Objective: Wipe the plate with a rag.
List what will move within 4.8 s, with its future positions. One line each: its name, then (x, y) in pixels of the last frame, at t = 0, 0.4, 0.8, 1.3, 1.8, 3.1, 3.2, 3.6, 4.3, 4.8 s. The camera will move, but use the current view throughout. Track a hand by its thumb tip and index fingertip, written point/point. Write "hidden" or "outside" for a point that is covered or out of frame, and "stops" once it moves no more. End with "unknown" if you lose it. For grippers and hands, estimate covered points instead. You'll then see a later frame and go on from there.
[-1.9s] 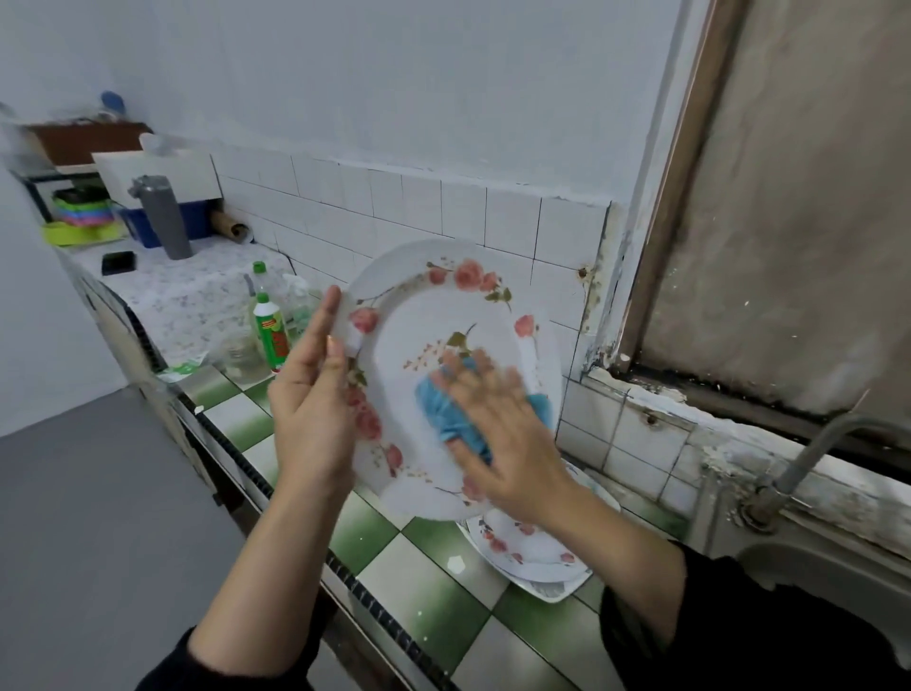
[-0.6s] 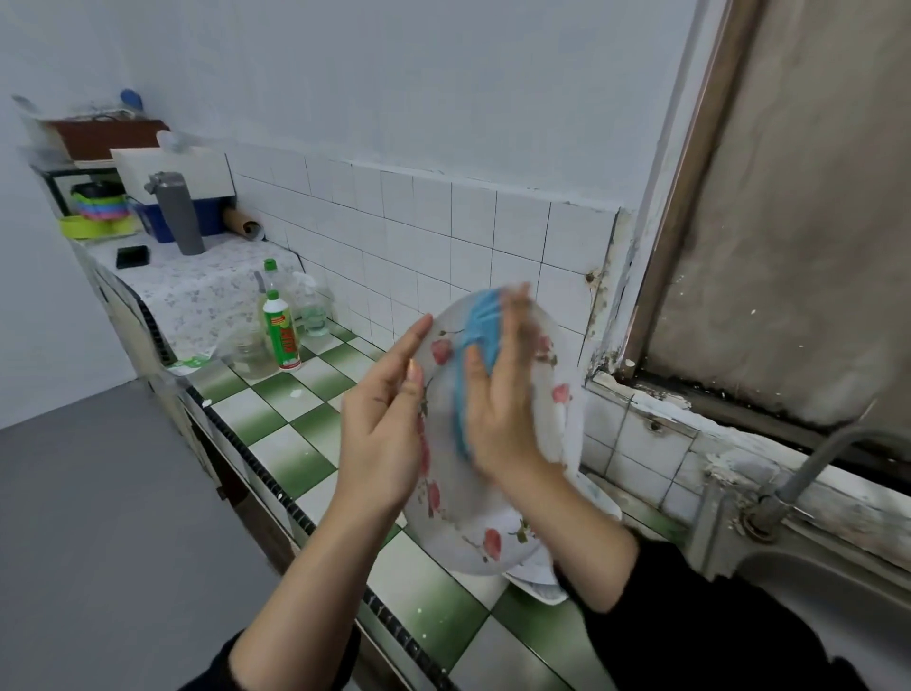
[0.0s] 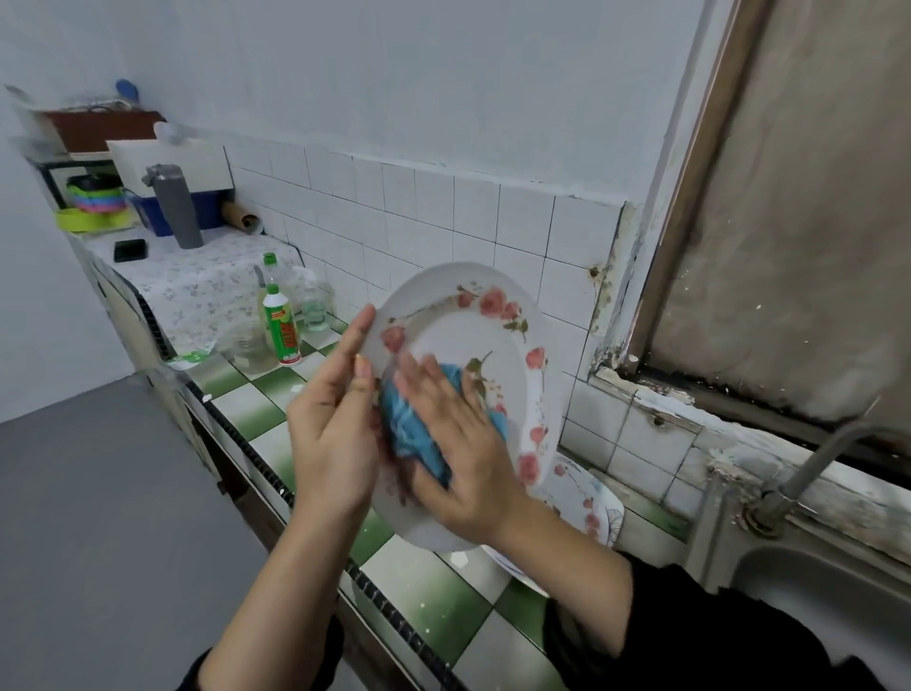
blue rag: (423, 417) (441, 364) (529, 342) (426, 450) (606, 491) hidden hidden hidden hidden hidden
round rose-patterned plate: (455, 406) (471, 416) (450, 424) (438, 415) (462, 404) hidden hidden hidden hidden hidden
left hand: (368, 361)/(367, 305) (394, 364)/(390, 312) (384, 367)/(390, 316) (355, 353)/(355, 314) (362, 345)/(359, 310) unknown
right hand: (404, 439)/(414, 364) (428, 360)/(455, 294) (527, 320)/(561, 280) (414, 452)/(421, 386) (611, 443)/(628, 407) unknown

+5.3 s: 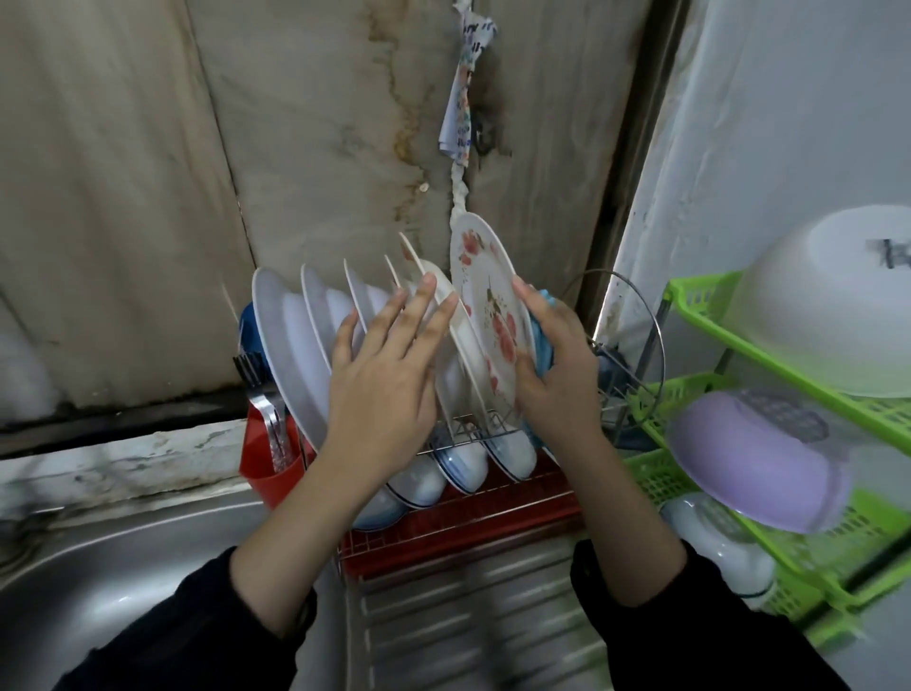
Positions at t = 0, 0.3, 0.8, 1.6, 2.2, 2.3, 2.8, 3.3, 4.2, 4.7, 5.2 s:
blue rag: (541, 339) (541, 348) (528, 362) (170, 634) outside outside outside outside outside outside outside
round rose-patterned plate: (492, 313) (500, 319) (499, 321) (422, 381) hidden hidden hidden hidden hidden hidden hidden
left hand: (424, 356)/(443, 294) (425, 358)/(444, 294) (425, 384)/(436, 310) outside unknown
right hand: (522, 349)/(518, 274) (518, 356)/(523, 292) (493, 377)/(509, 311) (136, 659)/(99, 591) outside outside outside outside outside outside outside

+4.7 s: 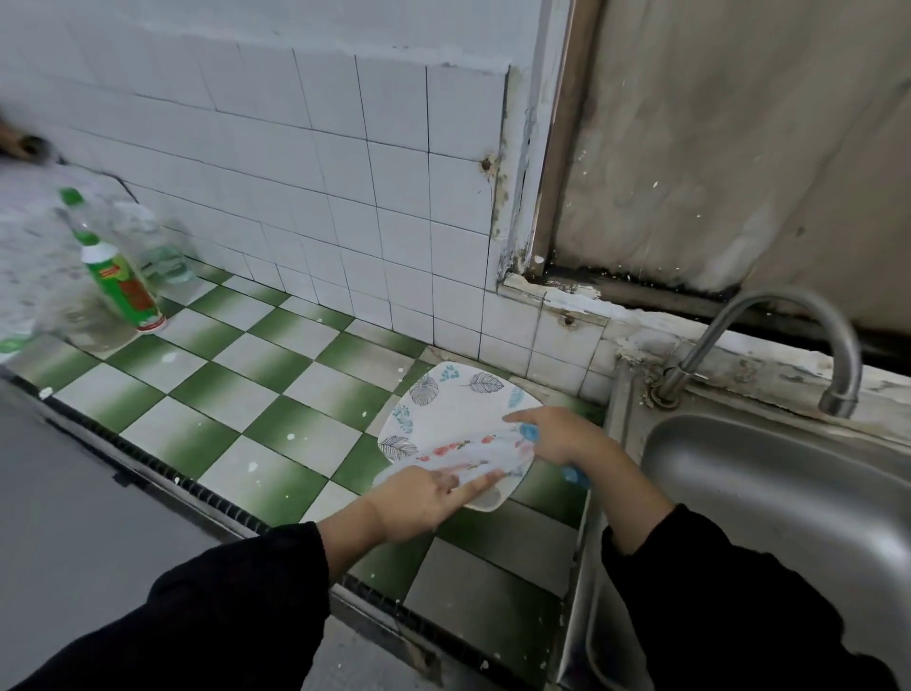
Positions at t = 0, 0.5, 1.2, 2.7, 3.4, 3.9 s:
blue rag: (538, 442) (466, 366) (543, 260) (397, 292) (480, 322) (415, 318)
round rose-patterned plate: (455, 459) (461, 362) (446, 310) (455, 367) (381, 308) (401, 323)
left hand: (436, 511)/(492, 453) (390, 326)/(387, 297) (301, 261)/(310, 213) (288, 301)/(310, 255) (189, 262)/(184, 210) (229, 277)/(230, 228)
right hand: (539, 440)/(500, 411) (446, 363)/(458, 322) (548, 235)/(562, 190) (352, 303)/(338, 238) (477, 307)/(494, 242) (413, 336)/(404, 255)

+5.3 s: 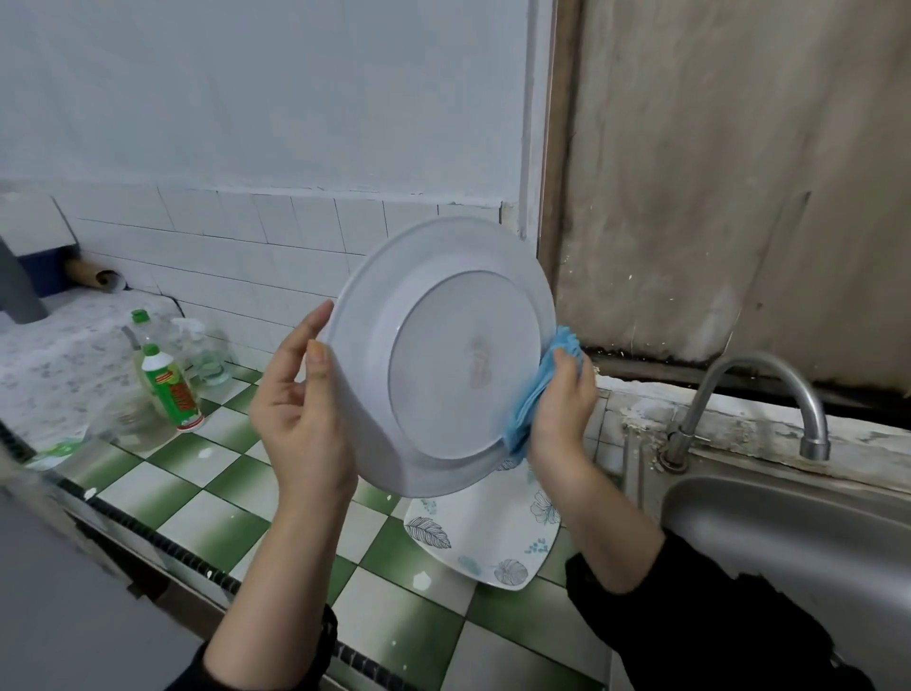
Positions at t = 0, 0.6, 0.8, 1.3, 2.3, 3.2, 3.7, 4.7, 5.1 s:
blue rag: (541, 385) (573, 373) (521, 390) (416, 412) (429, 383) (373, 410) (316, 450) (439, 359) (447, 401)
round rose-patterned plate: (441, 356) (448, 389) (429, 422) (405, 413) (377, 390) (396, 426) (381, 432) (396, 462) (365, 436)
left hand: (318, 340)/(326, 312) (336, 401)/(366, 379) (322, 405)/(338, 351) (303, 386)/(293, 332) (276, 374)/(251, 321) (298, 382)/(289, 325) (254, 383)/(263, 344) (307, 397)/(324, 360) (263, 385)/(277, 350)
right hand: (552, 352)/(550, 339) (547, 322)/(526, 335) (493, 380)/(480, 353) (393, 418)/(381, 367) (413, 388)/(411, 336) (364, 421)/(362, 351) (301, 460)/(294, 384) (423, 346)/(454, 302) (441, 399)/(461, 351)

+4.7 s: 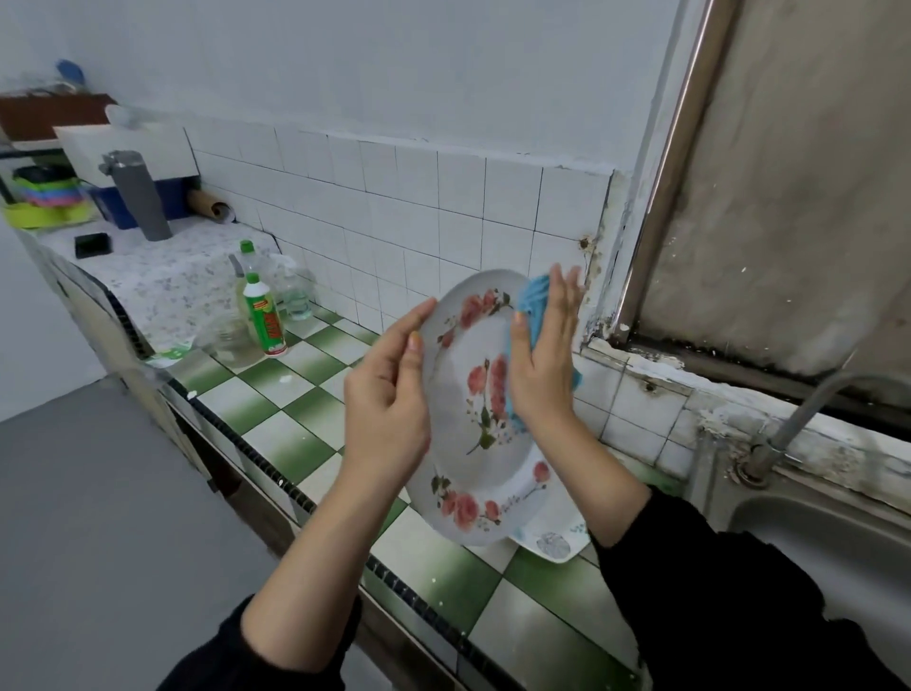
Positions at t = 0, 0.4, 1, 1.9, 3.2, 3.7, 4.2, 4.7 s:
blue rag: (531, 321) (530, 363) (524, 356) (745, 466) hidden hidden hidden hidden
round rose-patterned plate: (487, 406) (460, 377) (452, 340) (577, 383) hidden hidden hidden hidden
left hand: (413, 330)/(434, 297) (375, 312)/(393, 281) (348, 276)/(364, 241) (464, 309)/(479, 283) unknown
right hand: (518, 304)/(555, 265) (525, 360)/(551, 317) (517, 354)/(553, 306) (772, 410)/(785, 390) unknown

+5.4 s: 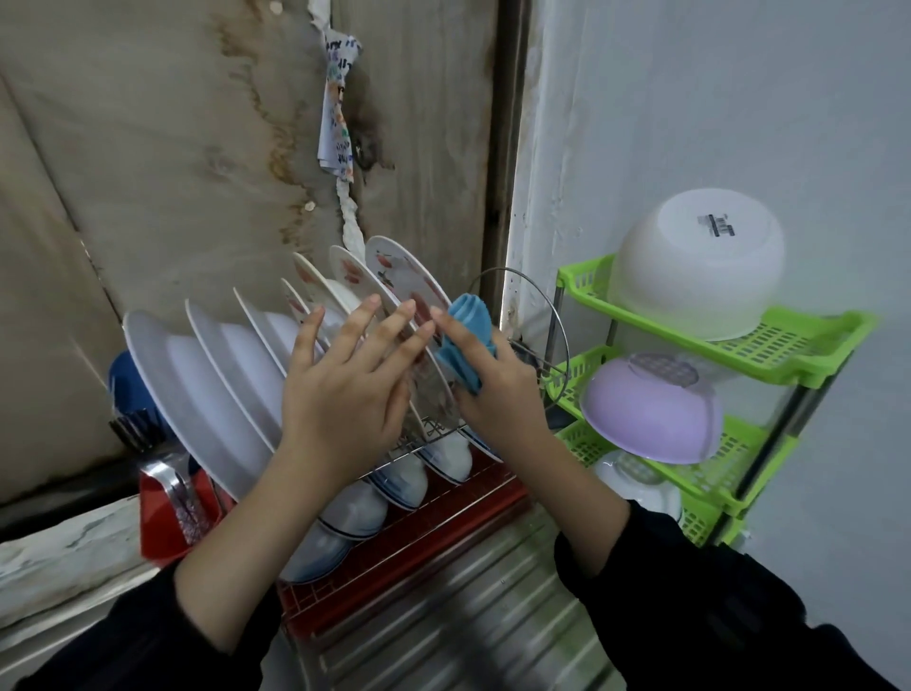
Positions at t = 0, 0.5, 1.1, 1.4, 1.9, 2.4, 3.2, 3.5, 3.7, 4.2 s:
blue rag: (465, 342) (490, 406) outside outside hidden outside outside outside outside outside
round rose-patterned plate: (420, 313) (430, 336) (430, 336) (430, 336) hidden hidden hidden hidden hidden hidden
left hand: (401, 363)/(416, 316) (386, 413)/(389, 342) outside/(158, 689) outside unknown
right hand: (446, 368)/(444, 306) (466, 419)/(472, 340) outside/(307, 648) outside unknown

